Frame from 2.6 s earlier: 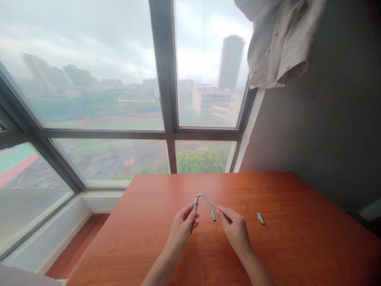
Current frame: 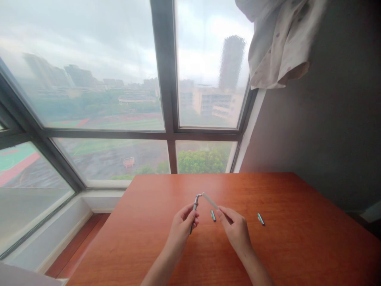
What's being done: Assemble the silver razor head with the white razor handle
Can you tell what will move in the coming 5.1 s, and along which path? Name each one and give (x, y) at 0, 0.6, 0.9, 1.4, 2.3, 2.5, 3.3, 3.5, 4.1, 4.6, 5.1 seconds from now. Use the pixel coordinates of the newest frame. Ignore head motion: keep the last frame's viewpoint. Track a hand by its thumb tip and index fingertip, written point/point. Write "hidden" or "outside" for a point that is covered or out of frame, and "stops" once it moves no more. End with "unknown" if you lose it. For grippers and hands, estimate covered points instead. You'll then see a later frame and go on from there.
left hand: (199, 211)/(199, 205) (193, 210)/(195, 203) (194, 209)/(197, 208) (192, 211)/(196, 208) stops
right hand: (219, 211)/(215, 212) (218, 212)/(214, 221) (219, 212)/(214, 217) (219, 213)/(214, 214) (218, 214)/(215, 216) stops

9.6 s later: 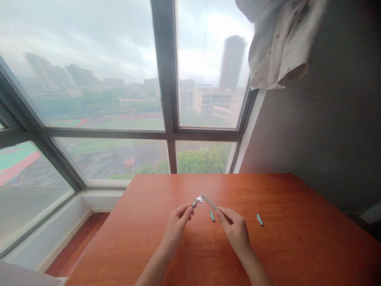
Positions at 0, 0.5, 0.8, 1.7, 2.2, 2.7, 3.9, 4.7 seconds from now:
right hand: (219, 212)/(214, 211) (219, 212)/(215, 219) (220, 212)/(217, 219) (220, 212)/(219, 225) (218, 213)/(217, 224) (218, 213)/(214, 220) (217, 214)/(212, 213) (218, 214)/(216, 224)

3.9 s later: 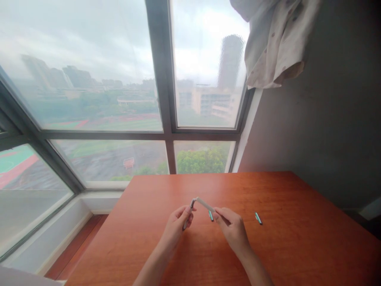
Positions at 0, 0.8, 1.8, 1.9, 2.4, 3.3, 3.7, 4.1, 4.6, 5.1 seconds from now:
silver razor handle: (191, 208) (190, 205) (191, 205) (192, 205) (192, 205) (193, 207) (194, 207) (193, 206) (200, 210) (203, 212)
pale toothbrush: (214, 211) (214, 210) (247, 210) (247, 211) (247, 214) (251, 220) stops
razor head with teal strip: (211, 216) (211, 216) (211, 216) (211, 216) (211, 216) (211, 215) (210, 215) (210, 214) (214, 207) (214, 209)
left hand: (191, 206)/(197, 211) (190, 208)/(194, 207) (191, 208)/(195, 206) (191, 208)/(195, 207) (192, 208)/(196, 206) (194, 209)/(196, 208) (195, 209)/(196, 208) (194, 209)/(196, 208) (201, 214)/(203, 212) (204, 217)/(206, 216)
right hand: (216, 213)/(211, 213) (217, 213)/(215, 224) (247, 210)/(247, 217) (247, 211)/(246, 216) (247, 212)/(245, 211) (216, 219)/(213, 215) (216, 216)/(213, 220) (212, 217)/(210, 217) (216, 212)/(212, 201) (216, 216)/(212, 203)

